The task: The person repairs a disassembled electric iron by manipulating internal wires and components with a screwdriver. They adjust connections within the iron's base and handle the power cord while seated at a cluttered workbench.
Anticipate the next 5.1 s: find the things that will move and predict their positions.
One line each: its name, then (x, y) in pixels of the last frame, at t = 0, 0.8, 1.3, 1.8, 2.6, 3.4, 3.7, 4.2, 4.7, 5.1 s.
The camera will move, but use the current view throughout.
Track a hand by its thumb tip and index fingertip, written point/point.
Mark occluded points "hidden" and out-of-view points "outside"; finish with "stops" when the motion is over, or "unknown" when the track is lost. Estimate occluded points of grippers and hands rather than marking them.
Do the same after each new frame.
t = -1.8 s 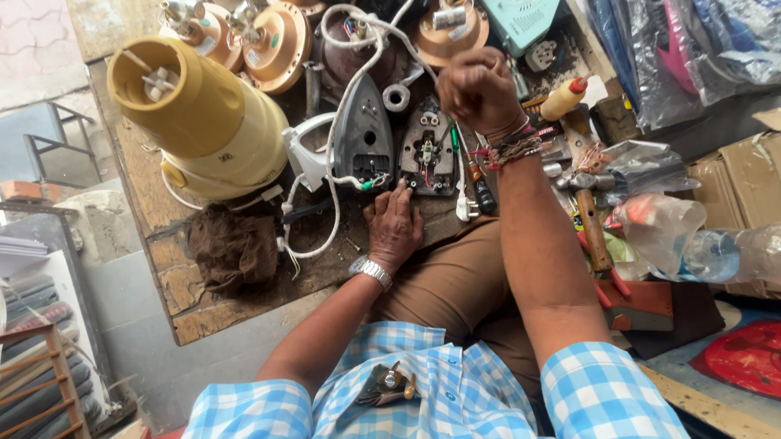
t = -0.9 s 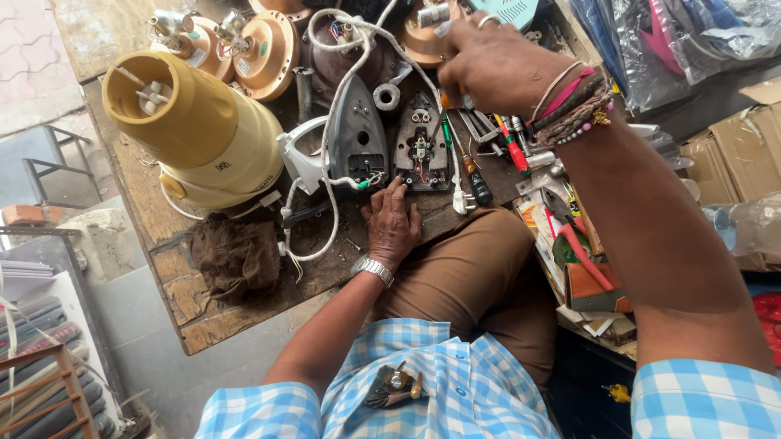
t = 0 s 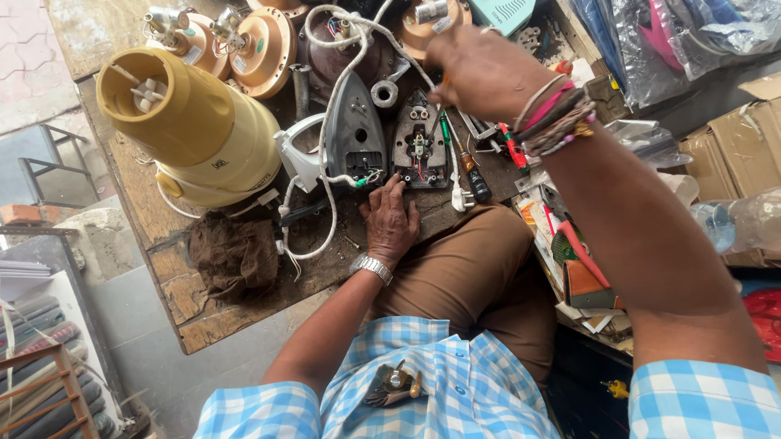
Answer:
orange-handled screwdriver: (444, 93) (446, 101) (447, 103) (440, 100) (442, 90) (421, 90) (419, 92) hidden hidden hidden
right hand: (431, 91)/(442, 69) (434, 82)/(463, 62) (430, 77)/(443, 55) (447, 99)/(438, 91) (437, 96)/(442, 57) (420, 91)/(420, 72) (416, 96)/(416, 75) (398, 59)/(387, 58) (384, 100)/(405, 114) (418, 66)/(410, 64)

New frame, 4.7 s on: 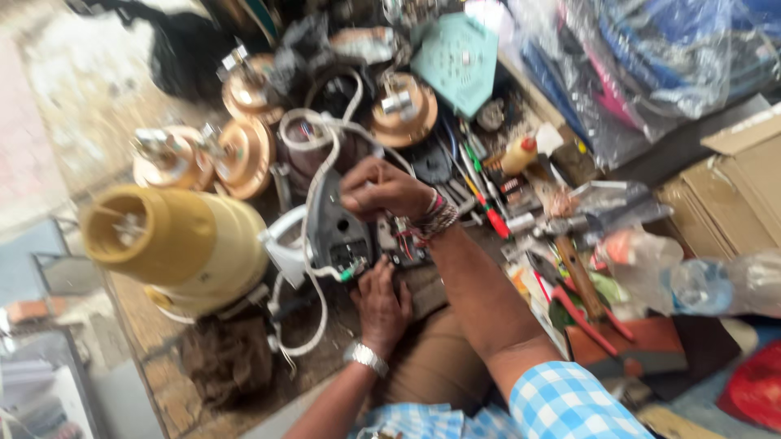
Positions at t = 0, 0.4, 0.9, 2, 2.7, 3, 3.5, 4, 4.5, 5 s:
orange-handled screwdriver: hidden hidden (383, 189) (375, 218) (392, 212) (398, 210) (470, 237) (463, 234) (387, 200) (382, 200)
left hand: (404, 287)/(391, 265) (409, 290)/(395, 271) (408, 292)/(396, 268) (403, 291)/(388, 270) (402, 290)/(387, 268) (404, 292)/(389, 271) (401, 289)/(386, 268) (378, 249)/(370, 233) (393, 213)/(391, 210) (392, 215)/(390, 210)
right hand: (350, 202)/(374, 210) (378, 170)/(372, 167) (359, 171)/(359, 162) (370, 215)/(353, 212) (374, 211)/(381, 198) (398, 211)/(410, 201) (487, 260)/(488, 245) (496, 246)/(500, 228) (381, 180)/(371, 159) (385, 184)/(361, 160)

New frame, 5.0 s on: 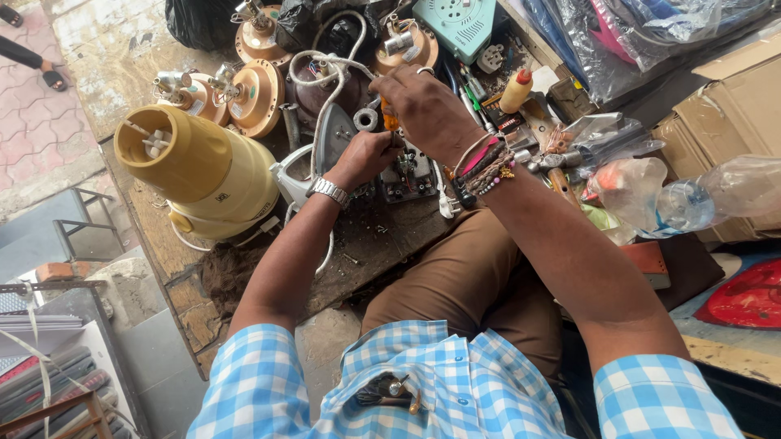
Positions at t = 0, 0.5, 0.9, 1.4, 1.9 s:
orange-handled screwdriver: (390, 121) (389, 124) (388, 127) (387, 129) (409, 128)
right hand: (394, 105)/(371, 78) (387, 122)/(381, 91) (377, 120)/(389, 91) (379, 104)/(385, 93) (413, 122)/(409, 121)

